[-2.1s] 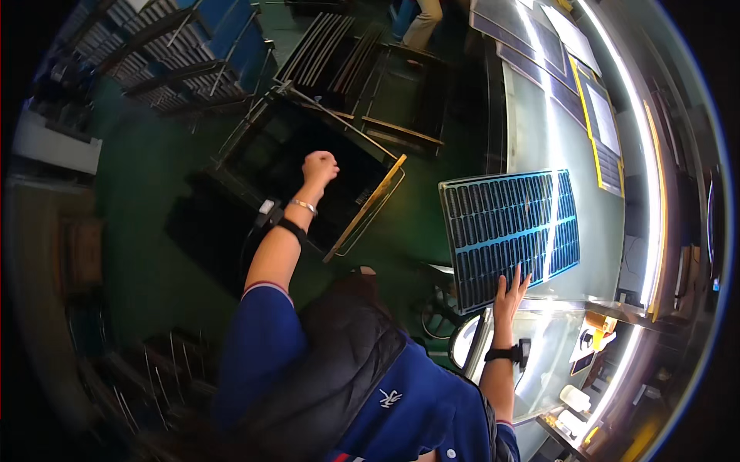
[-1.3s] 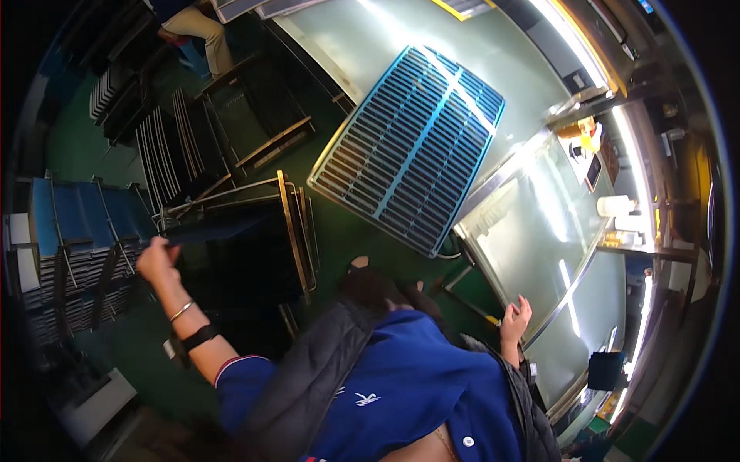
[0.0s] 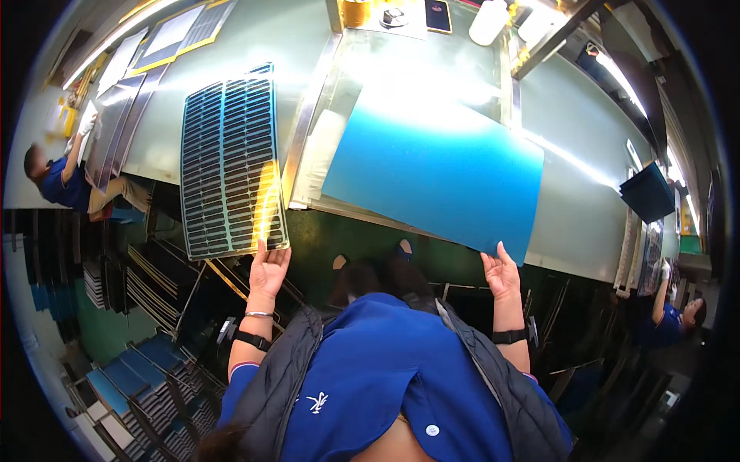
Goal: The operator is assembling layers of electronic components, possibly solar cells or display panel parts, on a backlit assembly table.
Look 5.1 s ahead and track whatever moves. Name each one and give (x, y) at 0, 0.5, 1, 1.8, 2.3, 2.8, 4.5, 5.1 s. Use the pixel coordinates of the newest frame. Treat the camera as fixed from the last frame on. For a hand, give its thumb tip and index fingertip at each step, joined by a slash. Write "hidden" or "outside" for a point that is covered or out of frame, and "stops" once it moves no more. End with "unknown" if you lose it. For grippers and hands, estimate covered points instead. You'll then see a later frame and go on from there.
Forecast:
clear film with long black slot pattern: (231, 162) (237, 149) (234, 148) (233, 145) (162, 119) (349, 173) (438, 167) (451, 170)
blue panel: (437, 167) (510, 184) (466, 167) (444, 176) stops
left hand: (260, 241)/(272, 239) (262, 226)/(263, 221) (292, 240)/(275, 212) (253, 231)/(254, 230) (279, 167)/(274, 150) (256, 220)/(282, 216) (331, 198)/(357, 174) (319, 198)/(343, 177)
right hand: (501, 244)/(497, 240) (601, 257)/(594, 248) (398, 201)/(388, 186) (294, 164)/(278, 141) (205, 67)/(197, 72) (378, 246)/(359, 235) (535, 252)/(539, 245) (539, 164)/(544, 152)

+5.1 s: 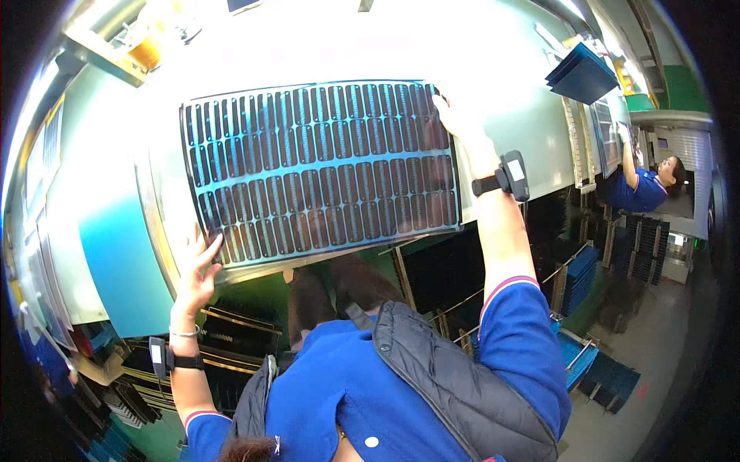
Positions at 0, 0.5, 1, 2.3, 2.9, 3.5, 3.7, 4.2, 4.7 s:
clear film with long black slot pattern: (324, 167) (326, 165) (320, 167) (324, 186) (320, 186) hidden hidden hidden hidden
blue panel: (324, 170) (324, 170) (324, 170) (324, 170) (320, 188) (247, 202) (280, 197) (231, 300) (231, 300)
blue panel: (121, 248) (121, 248) (121, 248) (121, 248) (121, 248) (121, 248) (121, 248) (75, 283) (148, 286)
clear film with black rounded rectangle pattern: hidden hidden hidden hidden hidden hidden hidden (72, 323) (144, 293)
left hand: (215, 268)/(221, 237) (215, 271)/(221, 240) (264, 230)/(272, 204) (210, 169)/(180, 155) (243, 294)/(230, 265) (110, 142)/(102, 146) (197, 240)/(153, 218) (118, 401)/(113, 399) (208, 335)/(210, 327)
right hand: (435, 98)/(437, 81) (435, 95)/(434, 83) (422, 101)/(428, 86) (356, 165)/(353, 138) (435, 233)/(449, 205) (394, 219)/(403, 190) (301, 224)/(291, 198) (289, 195)/(280, 169) (222, 328)/(203, 302)

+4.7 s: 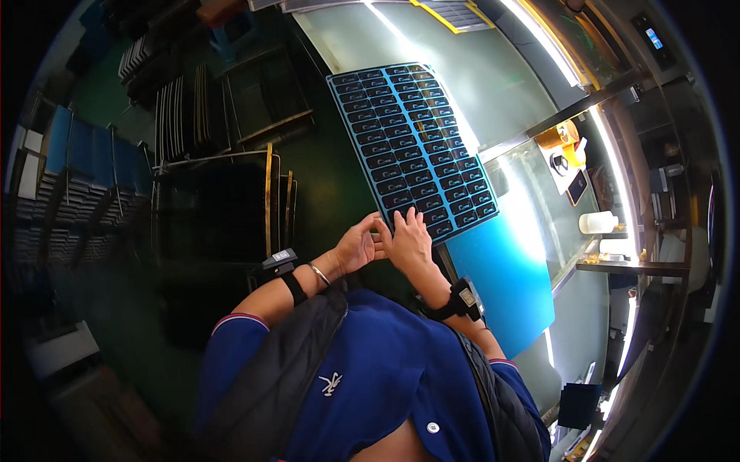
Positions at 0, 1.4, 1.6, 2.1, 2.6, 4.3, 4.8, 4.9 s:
blue panel: (410, 152) (256, 190) (227, 181) (158, 209) (184, 204) hidden hidden hidden
clear film with black rounded rectangle pattern: (410, 150) (407, 113) (465, 103) (444, 141) (452, 145) (507, 267) stops
left hand: (378, 217)/(385, 219) (217, 204)/(211, 176) (171, 216)/(161, 196) (143, 216)/(132, 211) (176, 202)/(157, 197) (410, 243)/(429, 238) (459, 215)/(470, 203) (446, 223)/(469, 215)
right hand: (382, 230)/(401, 209) (509, 129)/(504, 131) (542, 164)/(540, 166) (522, 193)/(519, 196) (527, 198)/(524, 200) (539, 360)/(538, 342) (517, 350)/(519, 346) (511, 354)/(514, 351)

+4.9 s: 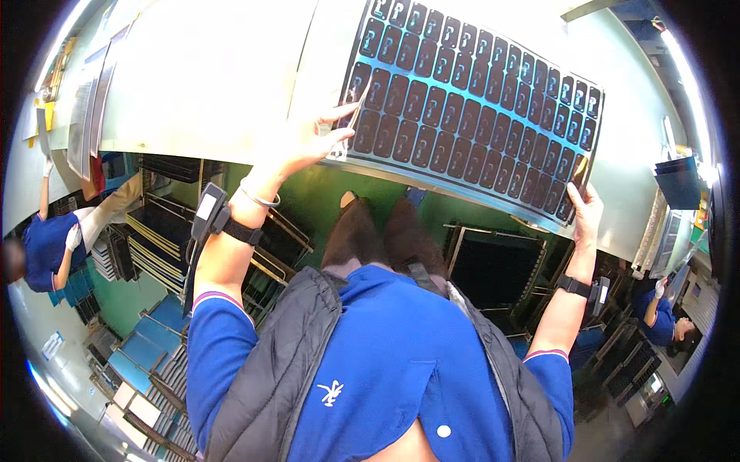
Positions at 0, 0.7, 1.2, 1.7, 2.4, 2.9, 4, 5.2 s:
clear film with black rounded rectangle pattern: (474, 104) (470, 103) (472, 102) (472, 105) (481, 113) stops
left hand: (342, 131)/(355, 95) (339, 154)/(361, 109) (339, 153)/(362, 110) (335, 151)/(360, 109) (327, 152)/(354, 112) (322, 154)/(350, 114) (400, 25)/(391, 5) (398, 30)/(376, 2)
right hand: (570, 186)/(572, 178) (568, 190)/(574, 183) (569, 192)/(574, 183) (568, 192)/(574, 183) (578, 118)/(587, 102) (576, 119)/(578, 108) (558, 127)/(582, 114) (562, 119)/(583, 107)

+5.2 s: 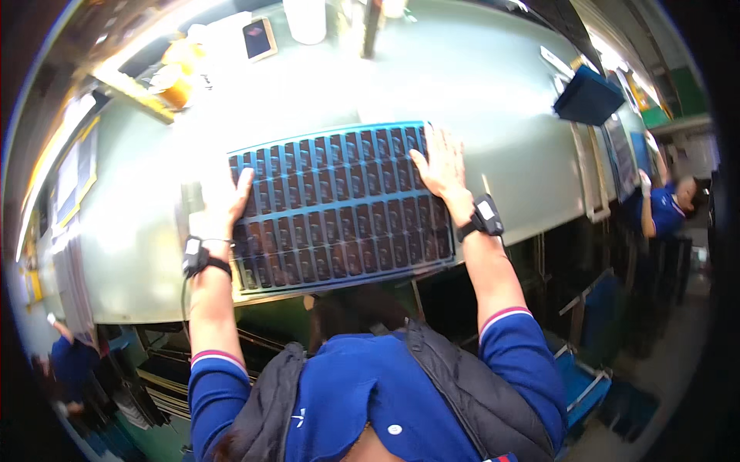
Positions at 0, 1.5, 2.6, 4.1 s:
blue panel with finely patterned film: hidden outside (496, 166) (146, 290)
left hand: (246, 171)/(224, 155) (138, 308)/(118, 296) (371, 242)/(396, 228) (197, 336)/(193, 325)
right hand: (419, 155)/(435, 128) outside (508, 295)/(511, 276) (183, 265)/(166, 251)

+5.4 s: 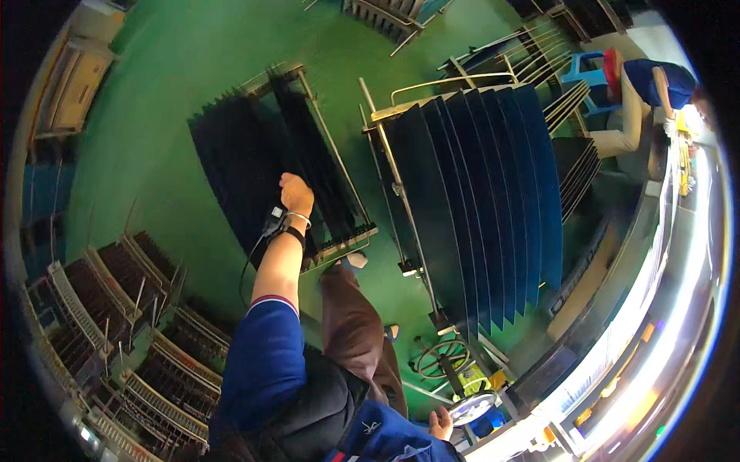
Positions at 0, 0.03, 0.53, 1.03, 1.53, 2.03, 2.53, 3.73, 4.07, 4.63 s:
blue panel: (260, 179) (258, 179) (255, 195) (580, 375) (549, 461) (460, 442) (455, 435) (455, 451) outside outside
left hand: (301, 188)/(287, 183) (300, 188)/(286, 183) (216, 175)/(205, 180) outside outside (534, 383)/(529, 371) (533, 369)/(532, 367) (544, 408)/(546, 405) outside/(543, 458) (485, 453)/(484, 455)
right hand: (432, 414)/(441, 407) (431, 415)/(439, 408) (413, 407)/(419, 400) (448, 408)/(455, 395) outside outside outside outside outside outside

